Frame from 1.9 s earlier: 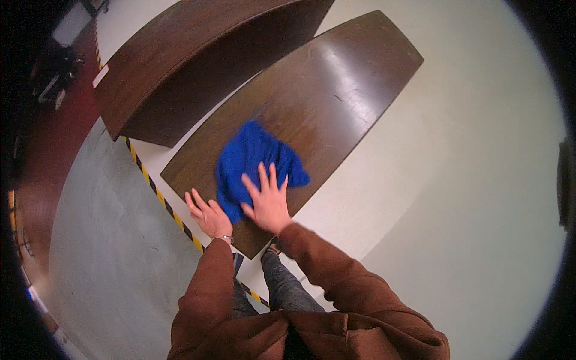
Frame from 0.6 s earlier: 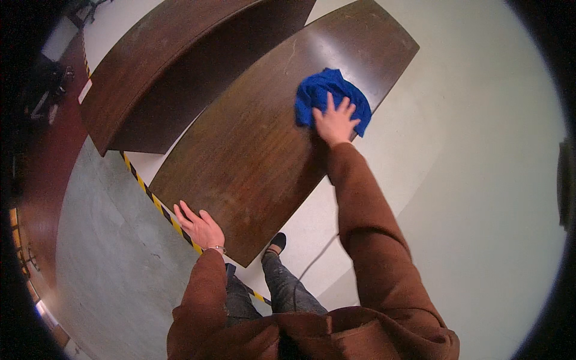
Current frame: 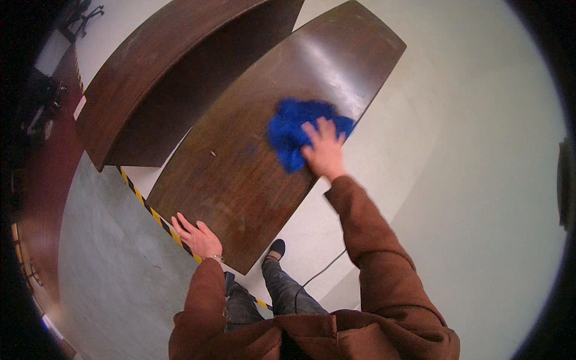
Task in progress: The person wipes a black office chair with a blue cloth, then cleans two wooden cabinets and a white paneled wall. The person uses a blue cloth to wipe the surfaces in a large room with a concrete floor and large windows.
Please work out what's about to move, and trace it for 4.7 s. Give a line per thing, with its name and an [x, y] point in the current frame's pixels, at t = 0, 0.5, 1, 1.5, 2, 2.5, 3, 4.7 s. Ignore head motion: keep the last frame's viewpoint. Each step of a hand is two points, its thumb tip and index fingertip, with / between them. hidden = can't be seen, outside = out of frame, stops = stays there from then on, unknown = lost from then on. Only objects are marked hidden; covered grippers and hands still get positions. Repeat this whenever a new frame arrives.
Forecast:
blue cloth: [304, 131] [203, 146] [315, 93] [209, 167] [235, 148] [278, 181] [195, 209] [318, 140]
left hand: [197, 223]/[177, 214] [199, 224]/[179, 214] [200, 224]/[180, 215] [198, 222]/[177, 214] [198, 220]/[179, 212] [202, 257]/[189, 246] [207, 269]/[198, 259] [266, 208]/[247, 192]
right hand: [303, 152]/[303, 128] [202, 175]/[190, 151] [292, 106]/[304, 87] [234, 191]/[220, 171] [225, 182]/[222, 158] [279, 202]/[279, 179] [202, 247]/[192, 227] [309, 160]/[320, 137]

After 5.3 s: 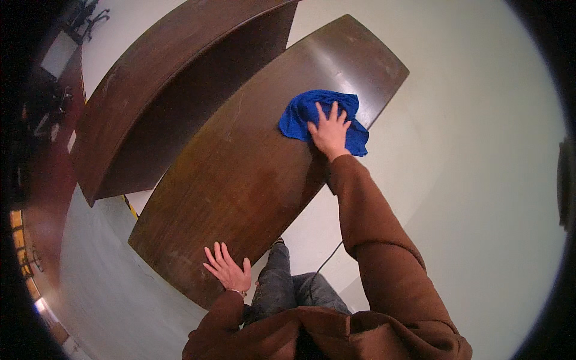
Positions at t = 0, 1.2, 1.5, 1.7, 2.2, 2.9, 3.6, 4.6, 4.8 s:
blue cloth: [324, 119] [329, 81] [332, 81] [331, 80] [332, 79] [332, 76] [261, 108] [206, 149] [157, 218]
left hand: [244, 260]/[221, 245] [190, 206]/[170, 214] [189, 202]/[169, 210] [188, 200]/[168, 210] [192, 201]/[168, 209] [194, 189]/[170, 199] [199, 233]/[177, 234] [216, 252]/[194, 256] [217, 253]/[196, 258]
right hand: [307, 125]/[314, 103] [329, 94]/[334, 73] [330, 91]/[336, 74] [331, 90]/[337, 72] [330, 89]/[337, 72] [331, 85]/[335, 67] [269, 117]/[253, 98] [205, 176]/[188, 155] [176, 249]/[156, 242]

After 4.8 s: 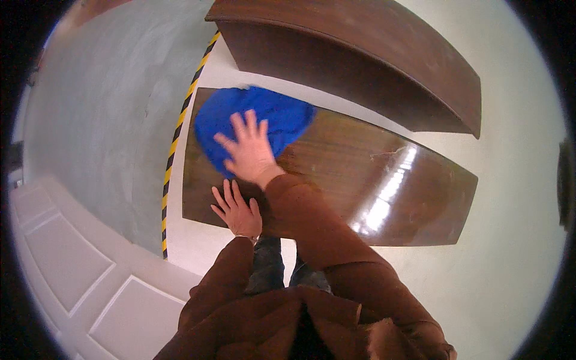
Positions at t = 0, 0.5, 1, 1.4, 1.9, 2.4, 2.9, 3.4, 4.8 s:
blue cloth: [245, 124] [377, 169] [316, 203] [441, 213] [413, 224] [412, 227] [446, 219] [424, 217] [429, 172]
left hand: [252, 199]/[232, 183] [250, 199]/[232, 182] [232, 190]/[218, 175] [246, 188]/[232, 172] [370, 210]/[369, 190] [373, 216]/[377, 198] [368, 216]/[374, 198] [364, 218]/[370, 200] [373, 230]/[376, 209]
right hand: [229, 161]/[220, 137] [364, 186]/[377, 167] [308, 239]/[311, 216] [427, 216]/[440, 212] [405, 232]/[418, 221] [385, 244]/[404, 230] [441, 220]/[452, 219] [414, 223]/[427, 212] [421, 185]/[431, 170]

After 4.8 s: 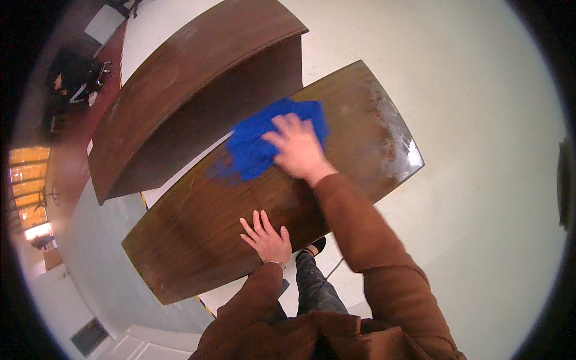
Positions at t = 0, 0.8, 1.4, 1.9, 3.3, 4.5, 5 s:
blue cloth: [272, 137] [350, 162] [323, 180] [275, 117] [375, 169] [361, 173] [283, 229]
left hand: [282, 228]/[261, 212] [273, 223]/[255, 207] [273, 223]/[254, 207] [277, 224]/[256, 209] [266, 219]/[250, 206] [270, 215]/[251, 200] [228, 248]/[216, 230]
right hand: [280, 154]/[268, 135] [347, 176]/[351, 151] [312, 218]/[304, 192] [252, 150]/[246, 126] [348, 189]/[377, 181] [346, 186]/[371, 176] [272, 248]/[281, 232]

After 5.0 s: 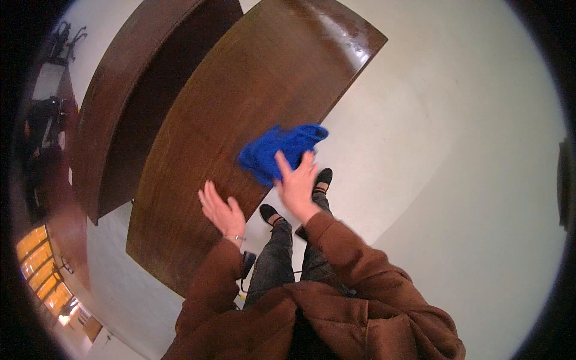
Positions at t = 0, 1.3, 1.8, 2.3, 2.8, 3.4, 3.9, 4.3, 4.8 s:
blue cloth: [281, 151] [180, 182] [227, 97] [216, 166] [238, 187] [261, 165] [272, 154] [242, 205] [222, 244]
left hand: [229, 199]/[209, 182] [218, 232]/[199, 230] [224, 232]/[202, 229] [217, 235]/[196, 232] [209, 235]/[191, 231] [200, 233]/[184, 229] stops
right hand: [278, 180]/[279, 154] [191, 219]/[173, 209] [216, 118]/[219, 97] [234, 176]/[214, 167] [243, 228]/[227, 211] [247, 201]/[252, 179] [258, 166]/[290, 153] [240, 213]/[246, 198] [220, 232]/[213, 228]

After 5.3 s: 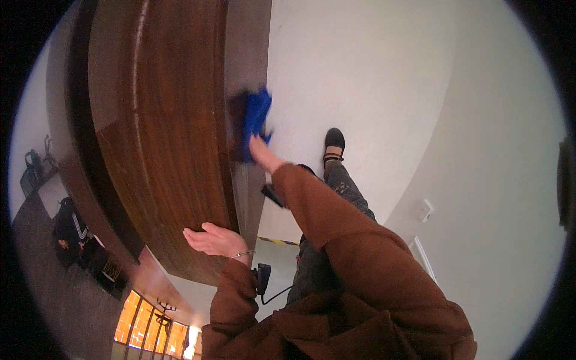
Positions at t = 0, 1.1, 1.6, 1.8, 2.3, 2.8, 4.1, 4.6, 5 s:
blue cloth: [256, 121] [229, 86] [229, 182] [210, 157] [208, 195] [212, 247] [264, 250] [287, 338] [293, 344]
left hand: [202, 224]/[184, 229] [218, 215]/[196, 224] [233, 217]/[206, 216] [252, 241]/[228, 236] [233, 255]/[227, 256] [233, 253]/[229, 253] [322, 302]/[325, 296] [296, 341]/[293, 331] [295, 347]/[294, 344]
right hand: [246, 131]/[241, 130] [214, 118]/[235, 87] [258, 200]/[231, 190] [225, 191]/[197, 180] [222, 195]/[200, 198] [236, 251]/[214, 259] [253, 261]/[255, 250] [280, 345]/[286, 336] [286, 350]/[291, 342]

